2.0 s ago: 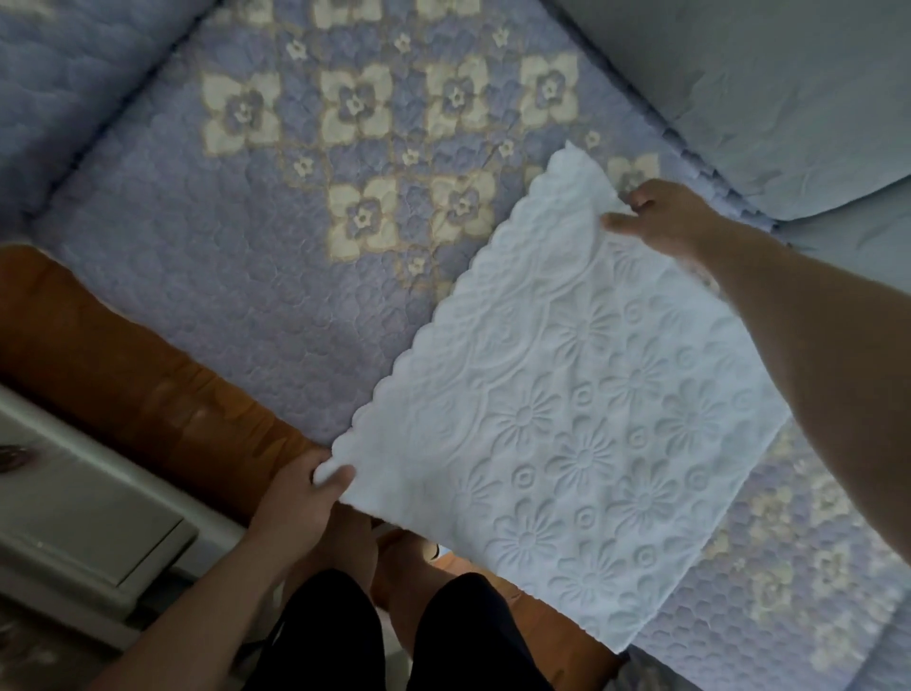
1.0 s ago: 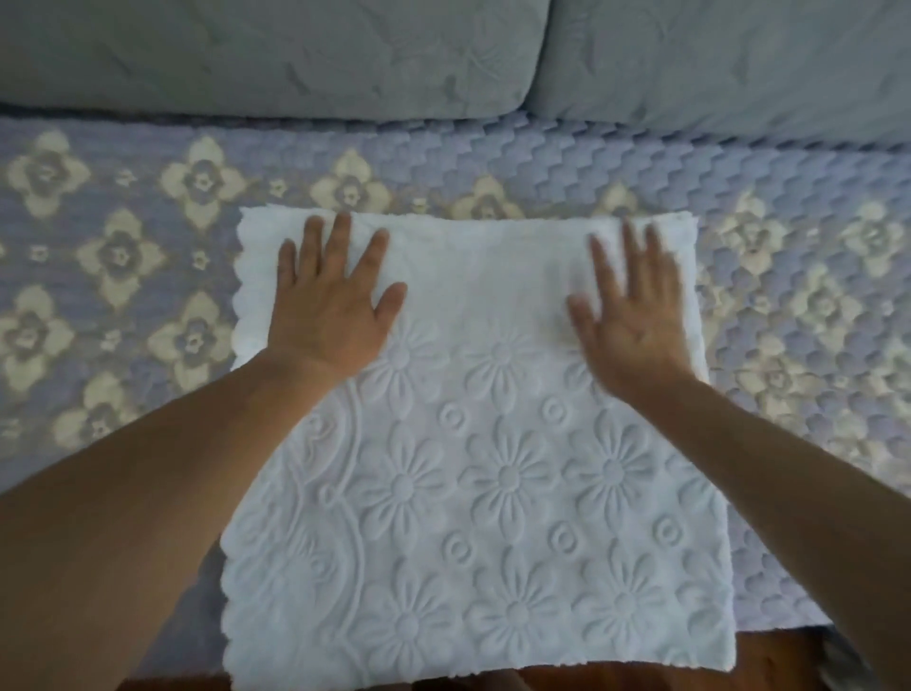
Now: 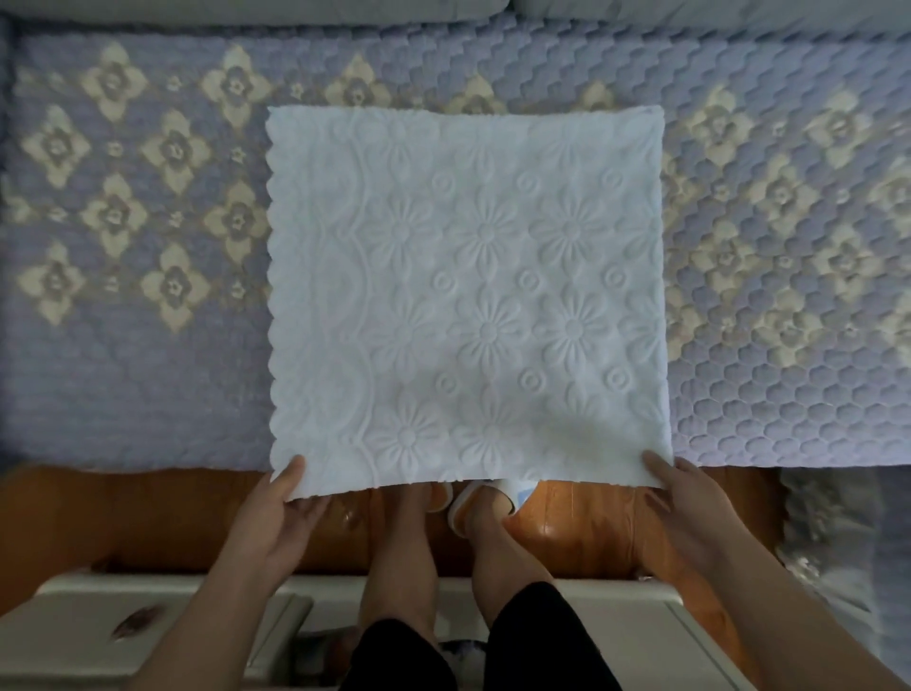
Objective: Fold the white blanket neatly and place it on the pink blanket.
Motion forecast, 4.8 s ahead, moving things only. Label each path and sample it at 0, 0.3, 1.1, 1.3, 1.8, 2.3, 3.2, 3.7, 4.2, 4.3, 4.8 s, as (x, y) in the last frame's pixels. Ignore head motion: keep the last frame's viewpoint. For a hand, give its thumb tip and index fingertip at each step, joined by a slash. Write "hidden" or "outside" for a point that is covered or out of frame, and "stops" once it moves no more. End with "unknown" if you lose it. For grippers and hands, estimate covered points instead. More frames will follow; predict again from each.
white embossed blanket: (470, 299) (474, 310) (474, 218) (471, 214) (471, 214) (450, 199) (572, 191) (572, 196) (683, 290) (810, 357) hidden
left hand: (308, 458)/(312, 443) (261, 457)/(265, 452) (286, 135)/(286, 133) (355, 133)/(342, 92) (368, 159)/(342, 126) (315, 180)/(313, 183) (569, 227)/(551, 184) (517, 198)/(490, 168) (647, 271)/(628, 301) (843, 320)/(774, 333) unknown
right hand: (644, 457)/(635, 458) (698, 438)/(705, 426) (654, 139)/(659, 140) (642, 120)/(665, 95) (555, 105)/(588, 70) (448, 110)/(467, 100) (666, 166)/(693, 107) (631, 176)/(688, 132) (781, 279)/(753, 304) outside/(879, 353) unknown

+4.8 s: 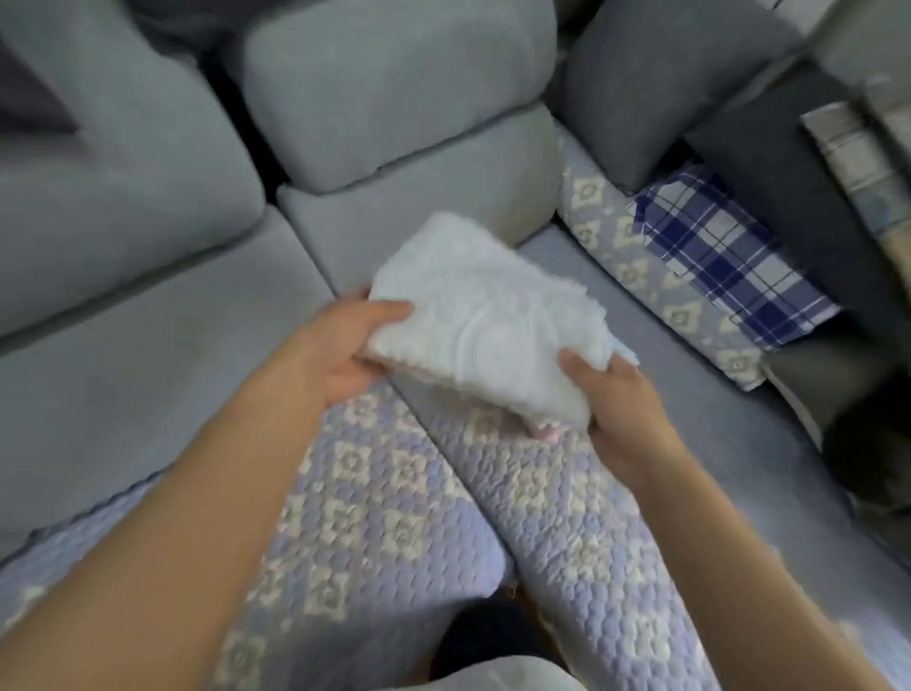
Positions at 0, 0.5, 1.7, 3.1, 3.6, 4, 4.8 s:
white embossed blanket: (481, 321) (620, 323) (734, 340) (572, 350) (556, 360) (552, 361) outside
pink folded blanket: (544, 429) (544, 429) (544, 429) (544, 429) (544, 429) (548, 280) outside
plain white folded cloth: (551, 347) (551, 347) (551, 347) (551, 347) (551, 347) (527, 300) outside
left hand: (416, 319)/(423, 297) (622, 326)/(611, 324) (556, 409)/(566, 374) (557, 341)/(531, 324) (535, 346)/(491, 335) (524, 349)/(525, 361) outside
right hand: (561, 352)/(555, 343) (671, 341)/(637, 346) (745, 333)/(740, 336) (611, 309)/(619, 298) (575, 312)/(575, 322) (574, 318)/(565, 338) outside

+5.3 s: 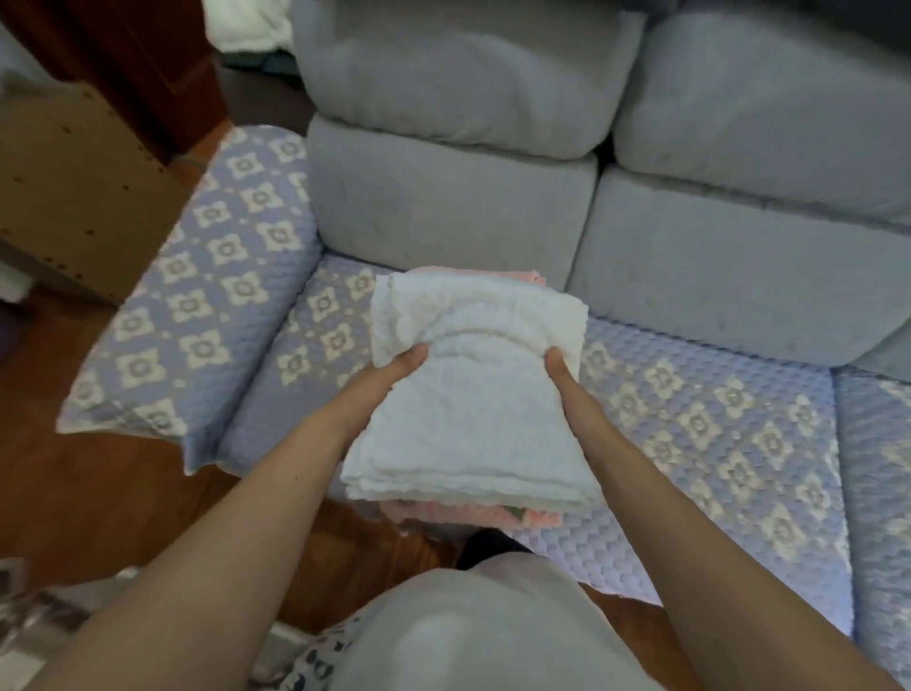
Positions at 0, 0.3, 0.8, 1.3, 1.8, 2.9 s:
white embossed blanket: (477, 392) (357, 329) (131, 293) (99, 202) (213, 157) (210, 156)
pink folded blanket: (470, 513) (341, 438) (47, 371) (32, 259) (165, 196) (173, 201)
plain white folded cloth: (470, 493) (343, 423) (64, 356) (33, 244) (183, 198) hidden
left hand: (427, 347)/(435, 349) (293, 283)/(311, 289) (83, 243)/(118, 261) (50, 150)/(91, 181) (179, 120)/(196, 151) (213, 150)/(209, 117)
right hand: (547, 348)/(523, 372) (417, 280)/(404, 310) (172, 259)/(177, 287) (141, 173)/(138, 195) (225, 125)/(264, 162) (221, 142)/(242, 121)

